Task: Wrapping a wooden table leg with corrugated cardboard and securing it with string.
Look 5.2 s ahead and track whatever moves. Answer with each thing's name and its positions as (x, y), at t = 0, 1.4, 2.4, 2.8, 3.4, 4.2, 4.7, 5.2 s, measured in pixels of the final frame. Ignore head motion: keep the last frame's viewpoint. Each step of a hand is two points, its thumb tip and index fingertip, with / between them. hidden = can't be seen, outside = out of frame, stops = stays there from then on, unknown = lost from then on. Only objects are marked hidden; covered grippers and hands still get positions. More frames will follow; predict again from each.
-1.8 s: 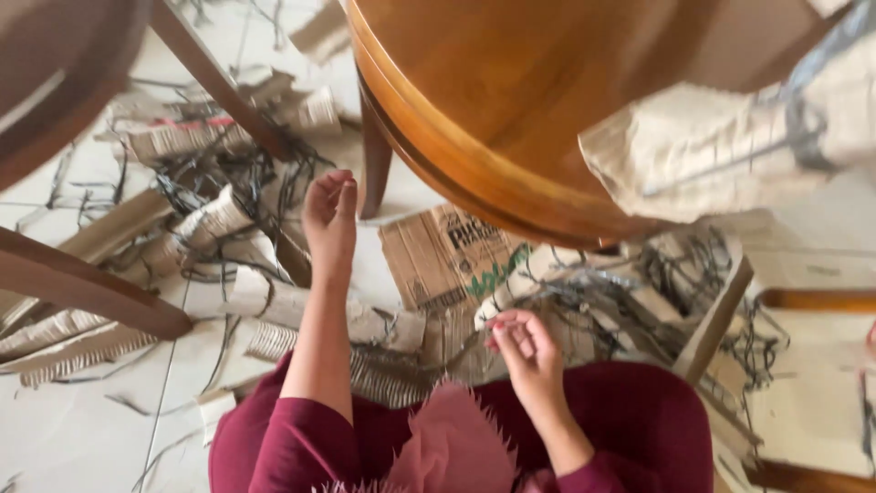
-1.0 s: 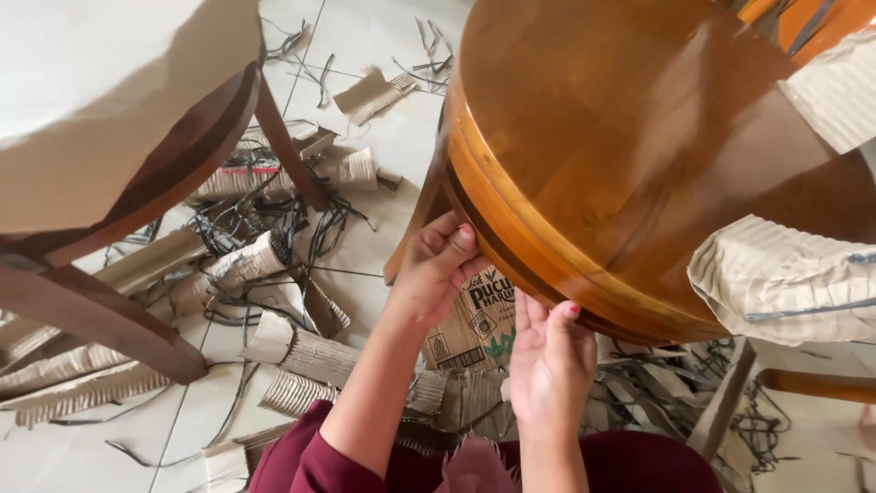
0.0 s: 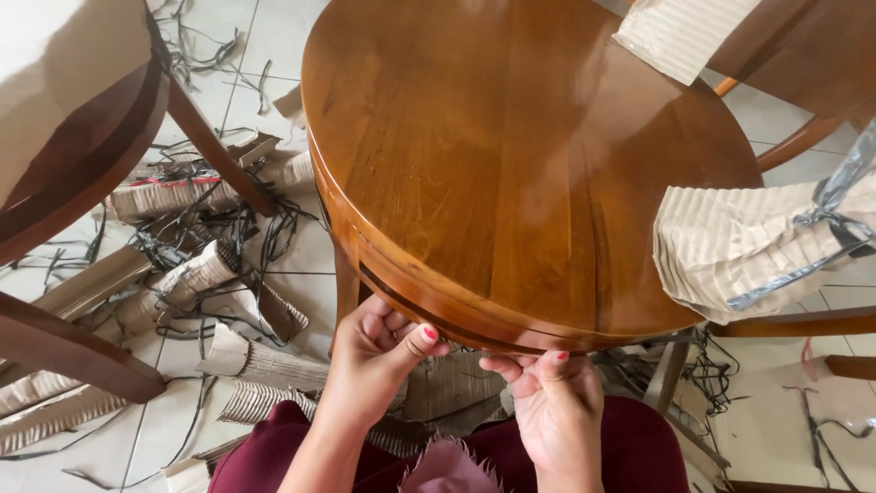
round polished wooden chair: (527, 157) (511, 113) (534, 141) (538, 156) (543, 193) stops
corrugated cardboard strip: (285, 367) (285, 367) (285, 367) (285, 367) (310, 365) (468, 400) (482, 369) (493, 371)
dark gray plastic string: (371, 382) (371, 382) (371, 382) (371, 382) (371, 382) (487, 404) (494, 365) (450, 386)
left hand: (433, 328)/(434, 299) (457, 310)/(439, 294) (513, 315)/(489, 302) (515, 360)/(475, 297) outside outside (452, 377)/(451, 366) (462, 380)/(456, 385)
right hand: (557, 351)/(525, 371) (643, 249)/(614, 253) (643, 237)/(647, 214) (571, 290)/(560, 305) (397, 390)/(406, 362) (543, 385)/(533, 372) (535, 395)/(522, 357) (502, 410)/(513, 404)

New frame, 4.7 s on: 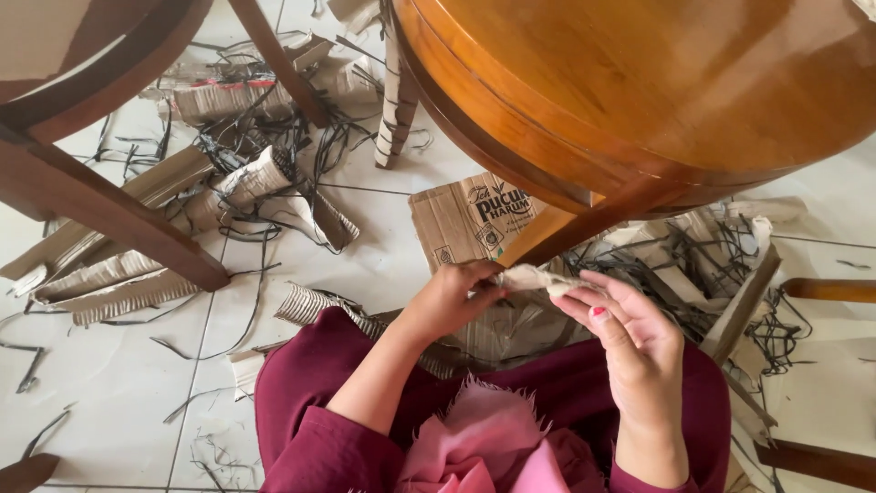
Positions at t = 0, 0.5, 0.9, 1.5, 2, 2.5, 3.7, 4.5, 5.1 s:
corrugated cardboard strip: (541, 283) (552, 288) (550, 263) (538, 266) (538, 266) (538, 266) (564, 243) (566, 244) (552, 248)
dark gray plastic string: (554, 279) (502, 298) (487, 278) (483, 280) (508, 284) (522, 266) (550, 235) (518, 245) (495, 251)
left hand: (504, 293)/(503, 282) (515, 296)/(508, 300) (487, 245)/(513, 240) (458, 234)/(516, 233) (448, 224)/(492, 222) (528, 273)/(518, 244) (562, 246)/(577, 236) (547, 231)/(545, 213) (555, 225)/(540, 212)
right hand: (599, 312)/(586, 276) (555, 328)/(567, 324) (560, 263)/(566, 290) (500, 337)/(505, 311) (558, 330)/(551, 340) (648, 346)/(646, 339) (583, 257)/(595, 256) (581, 245)/(595, 217) (572, 233)/(614, 216)

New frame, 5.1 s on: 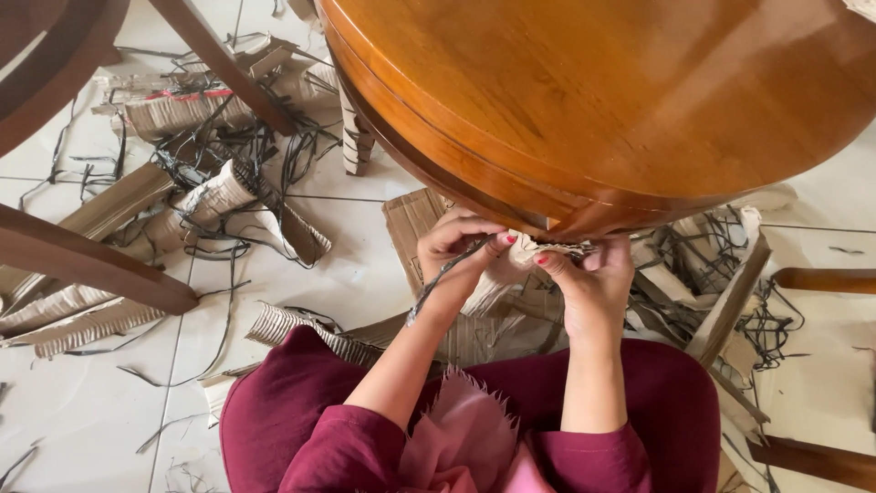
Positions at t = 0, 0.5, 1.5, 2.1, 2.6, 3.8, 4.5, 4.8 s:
corrugated cardboard strip: (517, 260) (536, 249) (549, 242) (548, 240) (546, 240) (538, 242) stops
dark gray plastic string: (452, 270) (523, 301) (576, 269) (577, 284) (551, 302) (538, 255) (558, 271) (550, 266)
left hand: (516, 238)/(500, 225) (533, 270)/(547, 269) (558, 269)/(575, 255) (555, 272)/(577, 248) (559, 277)/(579, 254) (545, 288)/(548, 296) (552, 280)/(540, 275) (540, 270)/(527, 263)
right hand: (534, 246)/(580, 225) (548, 245)/(568, 251) (561, 279)/(562, 279) (568, 305)/(568, 302) (561, 279)/(575, 278) (567, 279)/(553, 267) (574, 261)/(558, 266) (596, 258)/(573, 260)

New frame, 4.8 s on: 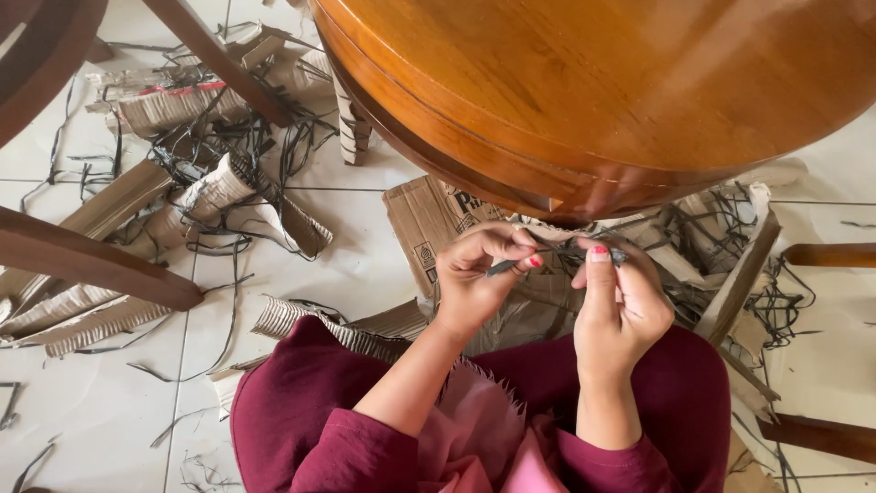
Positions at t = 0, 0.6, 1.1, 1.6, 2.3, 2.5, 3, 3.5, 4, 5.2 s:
dark gray plastic string: (554, 255) (539, 247) (565, 249) (583, 244) (571, 241) (576, 243) (564, 250) (555, 252) stops
left hand: (544, 259)/(530, 253) (529, 243)/(529, 242) (551, 251)/(558, 255) (565, 247)/(568, 250) (580, 256)/(560, 257) (571, 248)/(558, 258) (555, 244)/(552, 260) (546, 253)/(554, 259) (534, 250)/(528, 257) (555, 259)/(536, 257)
right hand: (602, 245)/(578, 248) (581, 222)/(567, 232) (602, 237)/(584, 245) (580, 261)/(580, 267) (567, 249)/(571, 241) (580, 236)/(575, 245) (569, 251)/(570, 248) (561, 251)/(569, 240) (558, 256)/(555, 250) (569, 246)/(554, 253)

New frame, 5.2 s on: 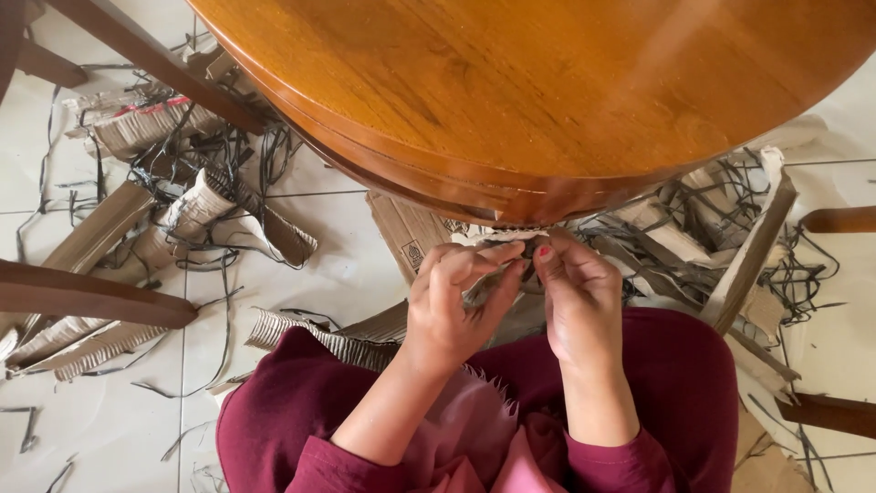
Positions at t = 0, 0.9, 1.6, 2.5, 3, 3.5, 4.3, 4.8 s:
dark gray plastic string: hidden hidden hidden hidden hidden (561, 243) (580, 247) (554, 246)
left hand: (517, 264)/(492, 266) (508, 258)/(494, 284) (466, 260)/(439, 260) (371, 299)/(373, 275) (451, 343)/(444, 330) (477, 358)/(475, 347) (492, 330)/(502, 307) (450, 221)/(457, 220)
right hand: (540, 244)/(524, 253) (521, 267)/(526, 262) (555, 251)/(590, 236) (424, 350)/(415, 334) (538, 322)/(537, 310) (561, 269)/(559, 257) (602, 253)/(596, 237) (537, 238)/(544, 240)

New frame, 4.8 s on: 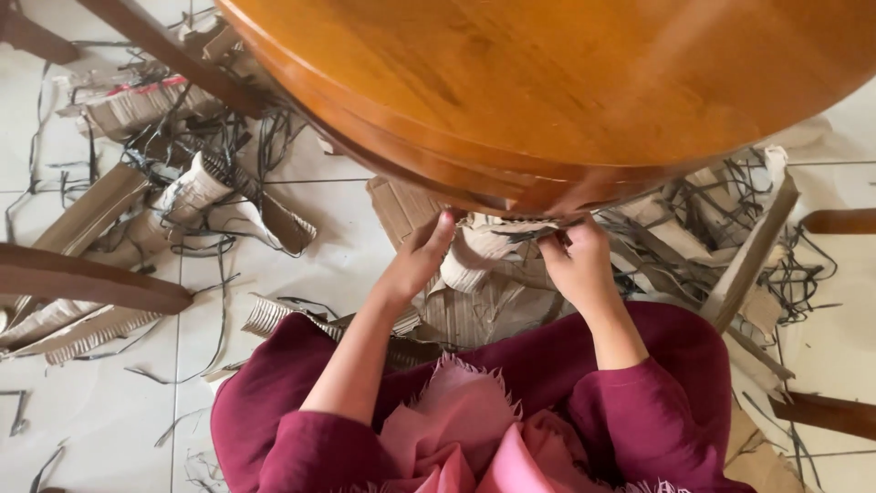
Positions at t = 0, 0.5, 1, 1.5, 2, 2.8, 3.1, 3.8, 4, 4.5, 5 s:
dark gray plastic string: (558, 240) (452, 205) (449, 199) (422, 199) (452, 259) (480, 261) (485, 267) (526, 265) (513, 267) (506, 268) (510, 277)
left hand: (455, 211)/(461, 211) (440, 195)/(458, 213) (465, 208)/(479, 195) (408, 188)/(427, 181) (433, 282)/(447, 286) (447, 253)/(456, 273) (466, 273)/(462, 282) (501, 268)/(511, 268) (504, 264)/(511, 270) (492, 276)/(504, 281) (501, 284)/(508, 295)
right hand: (542, 231)/(548, 233) (533, 235)/(551, 259) (534, 235)/(547, 257) (532, 238)/(547, 267) (536, 262)/(538, 250) (521, 272)/(517, 269) (502, 271)/(499, 270) (508, 288)/(503, 289) (518, 286)/(508, 279) (511, 262)/(508, 265) (517, 275)/(516, 279)

